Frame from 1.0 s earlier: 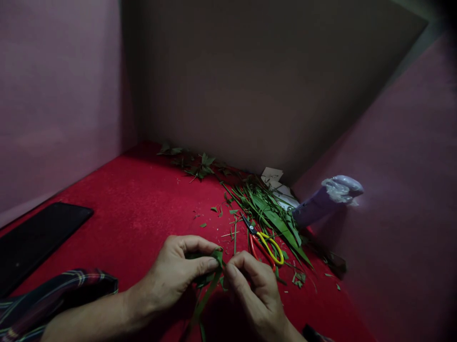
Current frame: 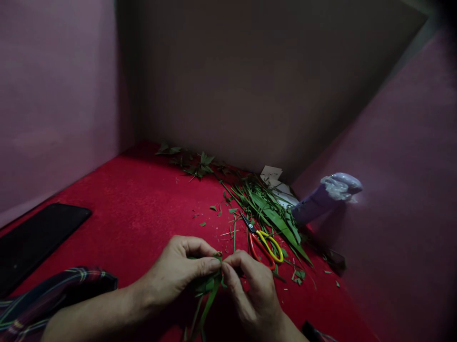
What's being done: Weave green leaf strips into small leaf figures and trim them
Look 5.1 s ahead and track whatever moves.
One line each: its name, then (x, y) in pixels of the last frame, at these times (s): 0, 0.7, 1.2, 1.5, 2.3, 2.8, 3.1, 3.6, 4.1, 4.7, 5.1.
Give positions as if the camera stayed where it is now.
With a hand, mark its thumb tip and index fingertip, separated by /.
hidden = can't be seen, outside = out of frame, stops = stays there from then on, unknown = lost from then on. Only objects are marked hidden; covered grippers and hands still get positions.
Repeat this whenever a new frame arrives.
woven green leaf figure: (214, 273) (214, 276) (216, 277) (215, 277) (214, 280) (215, 275) (221, 280) (221, 280) (222, 277) (223, 278) (221, 280)
left hand: (225, 262)/(220, 264) (227, 268)/(219, 267) (228, 265)/(218, 265) (228, 261)/(217, 270) (224, 258)/(218, 269) (225, 263)/(217, 270) (216, 274)/(228, 279) (202, 301)/(220, 297) (209, 316)/(230, 312) (228, 288)/(220, 280) (224, 274)/(220, 273)
right hand: (227, 269)/(222, 278) (229, 269)/(224, 281) (229, 270)/(225, 281) (230, 272)/(226, 283) (230, 272)/(224, 282) (230, 270)/(226, 279) (231, 278)/(222, 281) (249, 306)/(233, 299) (246, 311)/(227, 311) (239, 276)/(230, 278) (239, 268)/(229, 273)

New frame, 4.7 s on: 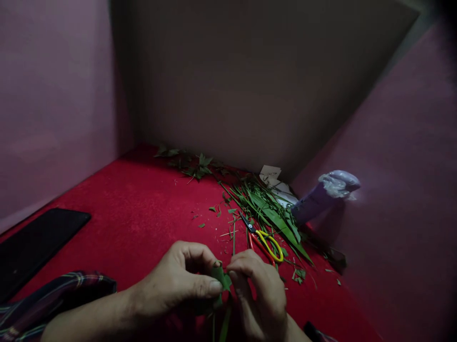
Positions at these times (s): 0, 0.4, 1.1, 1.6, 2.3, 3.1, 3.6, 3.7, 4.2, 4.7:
woven green leaf figure: (221, 279) (219, 281) (211, 273) (212, 265) (215, 265) (216, 272) (215, 273) (216, 269) (214, 265) (212, 264)
left hand: (225, 288)/(218, 281) (221, 274)/(218, 274) (219, 253)/(209, 263) (219, 256)/(210, 261) (220, 262)/(218, 261) (221, 263)/(216, 266) (223, 262)/(215, 271) (225, 272)/(218, 271) (226, 273)/(215, 269) (226, 268)/(212, 273)
right hand: (237, 276)/(227, 279) (237, 268)/(227, 273) (246, 265)/(238, 255) (234, 268)/(225, 267) (231, 265)/(222, 265) (238, 267)/(229, 272) (236, 268)/(232, 276) (235, 268)/(233, 275) (237, 267)/(234, 272) (236, 271)/(229, 271)

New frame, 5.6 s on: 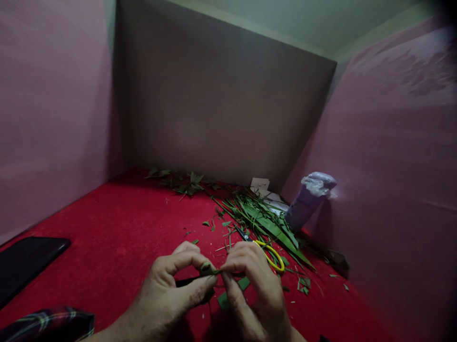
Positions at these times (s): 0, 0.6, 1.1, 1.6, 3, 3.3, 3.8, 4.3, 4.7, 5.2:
woven green leaf figure: (206, 272) (207, 272) (208, 276) (208, 281) (207, 277) (206, 273) (205, 270) (198, 267) (192, 262) (194, 265)
thin pale toothpick: (222, 248) (222, 248) (222, 248) (222, 248) (222, 248) (222, 248) (222, 248) (222, 248) (222, 253) (222, 260)
left hand: (217, 276)/(213, 290) (213, 275)/(213, 281) (213, 278)/(214, 286) (214, 281)/(218, 289) (216, 281)/(215, 291) (217, 277)/(211, 293) (215, 275)/(209, 290) (211, 259)/(200, 267) (204, 248)/(197, 255) (205, 251)/(200, 259)
right hand: (233, 275)/(224, 278) (231, 273)/(227, 270) (226, 282)/(222, 280) (230, 282)/(223, 282) (234, 278)/(226, 278) (232, 276)/(224, 276) (232, 274)/(227, 273) (257, 229)/(252, 231) (224, 251)/(224, 260) (260, 226)/(255, 227)

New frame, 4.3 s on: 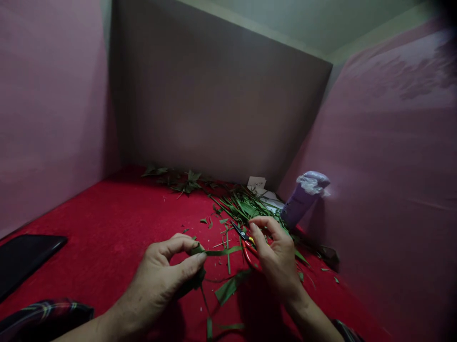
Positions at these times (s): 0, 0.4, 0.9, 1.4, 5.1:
thin pale toothpick: (221, 244) (221, 249) (221, 255) (220, 262) hidden
left hand: (209, 254)/(199, 262) (203, 244)/(196, 251) (204, 247)/(198, 254) (210, 256)/(204, 268) (211, 265)/(209, 274)
right hand: (253, 226)/(249, 228) (221, 247)/(221, 256) (257, 223)/(251, 223) (239, 284)/(233, 296) unknown

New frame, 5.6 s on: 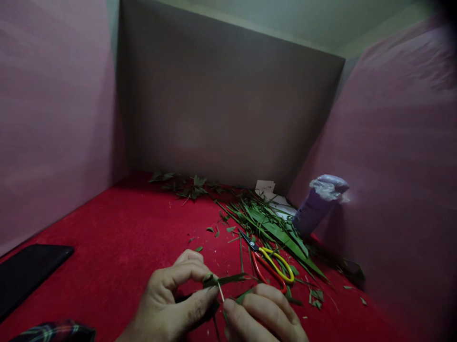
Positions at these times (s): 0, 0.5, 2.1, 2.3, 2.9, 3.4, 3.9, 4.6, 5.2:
woven green leaf figure: (211, 282) (211, 284) (208, 290) (207, 292) (205, 300) (202, 288) (204, 287) (206, 286) (207, 283)
thin pale toothpick: hidden (221, 291) (220, 295) (218, 291) (231, 274) (287, 220) (236, 242) stops
left hand: (219, 286)/(215, 298) (219, 288)/(216, 301) (212, 294)/(213, 299) (212, 294)/(215, 301) (206, 299)/(217, 305) (206, 293)/(209, 296) (215, 274)/(209, 280) (216, 275)/(212, 280) (214, 270)/(212, 271)

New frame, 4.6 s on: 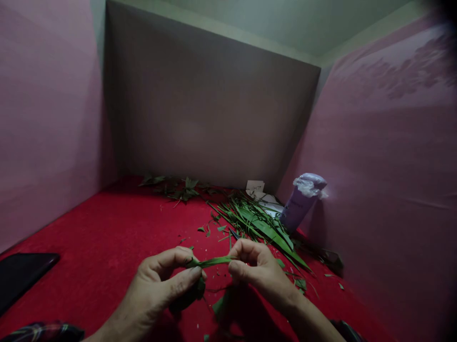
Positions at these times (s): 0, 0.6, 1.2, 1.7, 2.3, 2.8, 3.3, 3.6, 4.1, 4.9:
woven green leaf figure: (194, 280) (195, 278) (194, 276) (194, 278) (195, 281) (191, 276) (192, 273) (194, 274) (195, 279) (201, 288)
left hand: (203, 269)/(199, 275) (202, 265)/(200, 267) (200, 263)/(196, 269) (200, 265)/(196, 269) (201, 268)/(195, 275) (199, 264)/(192, 267) (199, 259)/(194, 265) (201, 260)/(196, 266) (204, 265)/(196, 271) (209, 275)/(201, 284)
right hand: (225, 265)/(231, 264) (220, 279)/(236, 278) (222, 275)/(235, 275) (229, 258)/(232, 272) (235, 240)/(234, 255) (252, 225)/(238, 237) (222, 262)/(218, 259) (223, 258)/(227, 272) (223, 271)/(220, 257) (225, 267)/(223, 277)

